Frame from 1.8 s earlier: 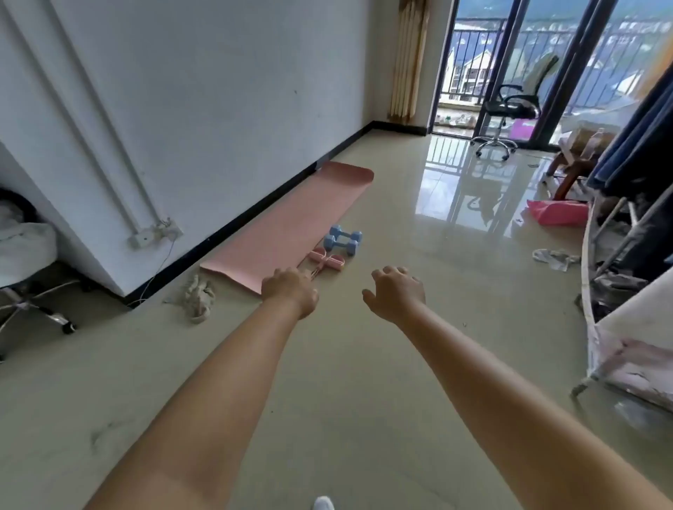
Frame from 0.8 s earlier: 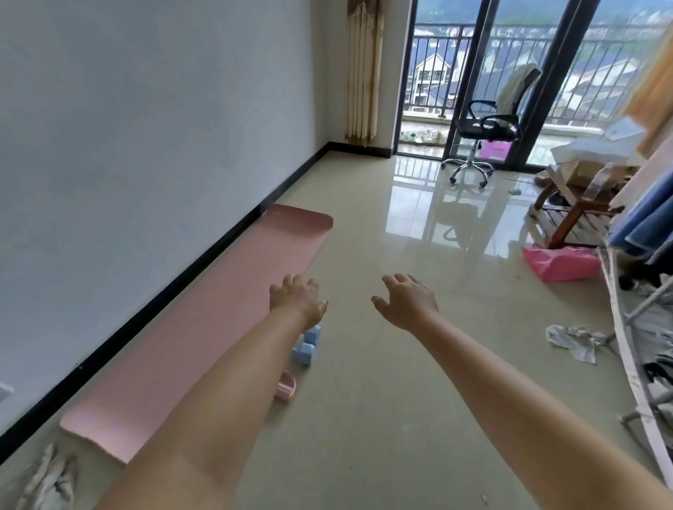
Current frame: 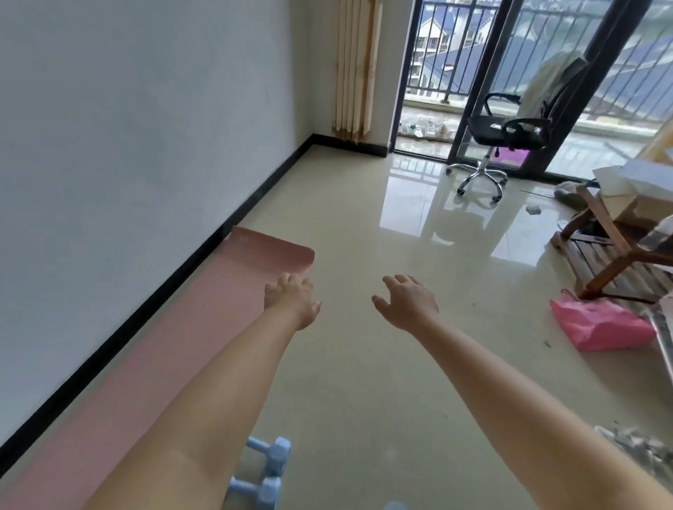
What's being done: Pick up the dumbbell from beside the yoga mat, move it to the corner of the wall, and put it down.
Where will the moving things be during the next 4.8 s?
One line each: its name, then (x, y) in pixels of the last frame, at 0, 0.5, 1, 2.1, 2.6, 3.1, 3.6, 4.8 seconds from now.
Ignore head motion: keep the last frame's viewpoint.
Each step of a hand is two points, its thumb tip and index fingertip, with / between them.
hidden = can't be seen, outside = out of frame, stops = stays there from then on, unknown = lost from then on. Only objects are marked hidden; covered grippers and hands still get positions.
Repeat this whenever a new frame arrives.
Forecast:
blue dumbbell: (245, 487) (245, 487) (245, 487) (242, 491) (263, 470) (275, 395) (317, 311) (370, 142)
blue dumbbell: (259, 446) (259, 446) (259, 446) (256, 444) (290, 405) (314, 354) (374, 296) (412, 141)
left hand: (318, 296)/(305, 279) (278, 264)/(265, 265) (205, 393)/(192, 402) (245, 486)/(236, 503) (267, 469)/(259, 480) (275, 397)/(266, 401) (316, 314)/(307, 314) (370, 142)/(364, 142)
right hand: (374, 296)/(386, 280) (307, 250)/(308, 243) (236, 355)/(237, 349) (254, 453)/(257, 444) (288, 412)/(289, 405) (310, 359)/(313, 355) (368, 301)/(372, 297) (408, 144)/(410, 143)

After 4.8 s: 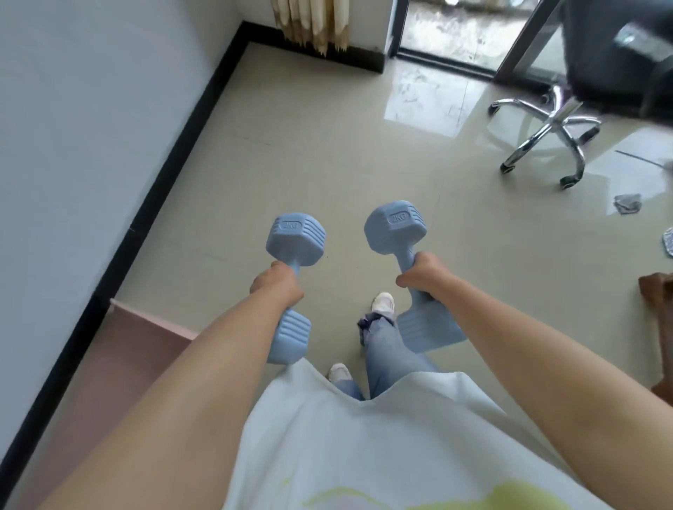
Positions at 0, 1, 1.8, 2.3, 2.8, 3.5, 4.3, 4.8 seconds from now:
blue dumbbell: (289, 286) outside (323, 87) (325, 96) (323, 99) (340, 88) (351, 88) (350, 64)
blue dumbbell: (413, 277) outside (371, 74) (361, 76) (357, 72) stops
left hand: (290, 289)/(276, 275) outside (322, 86)/(321, 85) (324, 95)/(327, 91) (323, 98)/(327, 94) (339, 85)/(344, 86) (349, 84)/(354, 84) (350, 59)/(351, 58)
right hand: (400, 283)/(407, 276) (381, 8)/outside (370, 78)/(372, 74) (360, 78)/(359, 75) (357, 72)/(354, 70) (379, 66)/(379, 63) (381, 75)/(380, 74) (371, 56)/(372, 55)

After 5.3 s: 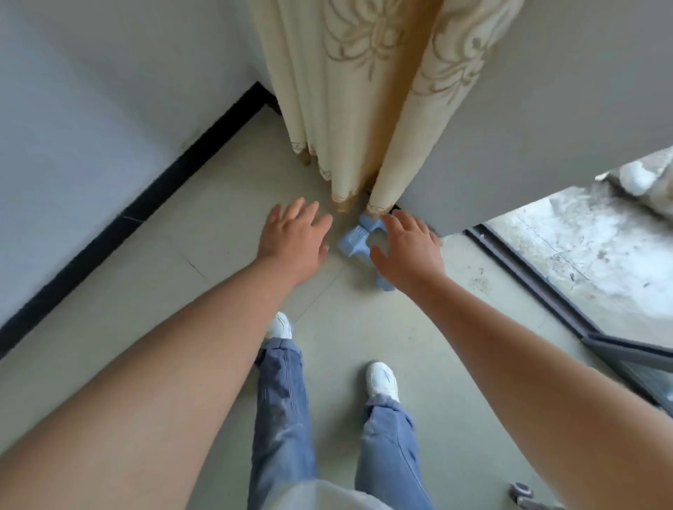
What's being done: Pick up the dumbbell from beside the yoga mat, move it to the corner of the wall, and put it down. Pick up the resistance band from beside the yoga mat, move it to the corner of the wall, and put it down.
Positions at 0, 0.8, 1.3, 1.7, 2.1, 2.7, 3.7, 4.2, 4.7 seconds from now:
left hand: (325, 238)/(325, 208) outside unknown
right hand: (373, 243)/(380, 214) outside outside unknown

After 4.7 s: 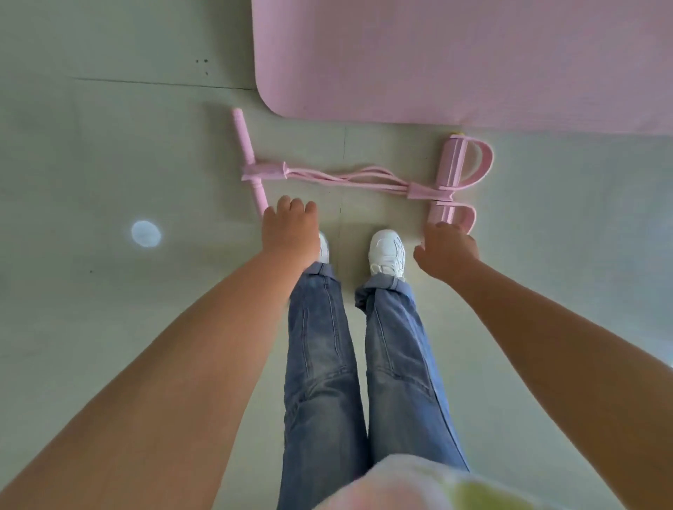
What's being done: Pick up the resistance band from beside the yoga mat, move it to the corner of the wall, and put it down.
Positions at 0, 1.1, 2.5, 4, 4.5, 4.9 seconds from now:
pink pedal resistance band: (352, 180) (358, 183) outside hidden hidden hidden
left hand: (305, 227)/(302, 209) (293, 193)/(293, 199) outside unknown
right hand: (425, 248)/(427, 237) (419, 200)/(415, 187) outside unknown

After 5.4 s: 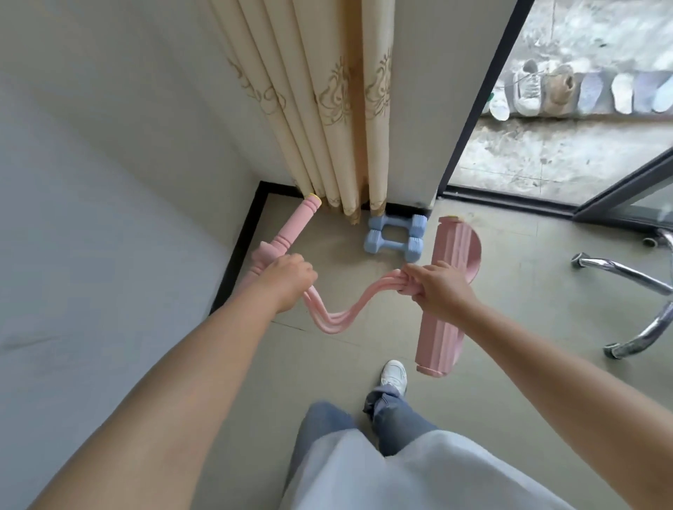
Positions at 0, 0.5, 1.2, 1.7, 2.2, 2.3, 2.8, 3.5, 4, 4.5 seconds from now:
pink pedal resistance band: (355, 310) (348, 276) (344, 283) (346, 271) (337, 260) (336, 257) (336, 256) (338, 255) (346, 260) (346, 260)
left hand: (293, 276)/(308, 275) (314, 230)/(324, 236) (336, 250)/(339, 249) (333, 238)/(334, 233) (334, 234)/(338, 230) (332, 233)/(337, 233) (328, 239)/(334, 230) (328, 238)/(328, 233) (320, 232)/(317, 220) (259, 272)/(240, 261)
right hand: (414, 287)/(403, 269) (387, 254)/(388, 246) (363, 271)/(364, 267) (366, 270)/(367, 271) (351, 257)/(352, 252) (351, 251)/(351, 247) (353, 248)/(353, 245) (353, 252)/(353, 246) (338, 235)/(344, 223) (282, 250)/(271, 227)

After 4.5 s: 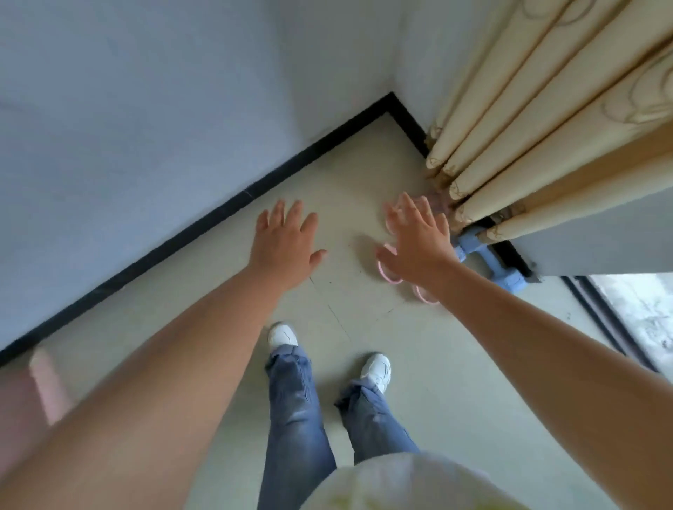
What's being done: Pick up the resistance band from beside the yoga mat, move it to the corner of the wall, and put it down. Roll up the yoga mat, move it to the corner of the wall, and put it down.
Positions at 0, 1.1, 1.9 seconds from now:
left hand: (323, 247)/(310, 208) outside outside
right hand: (373, 243)/(383, 195) outside outside

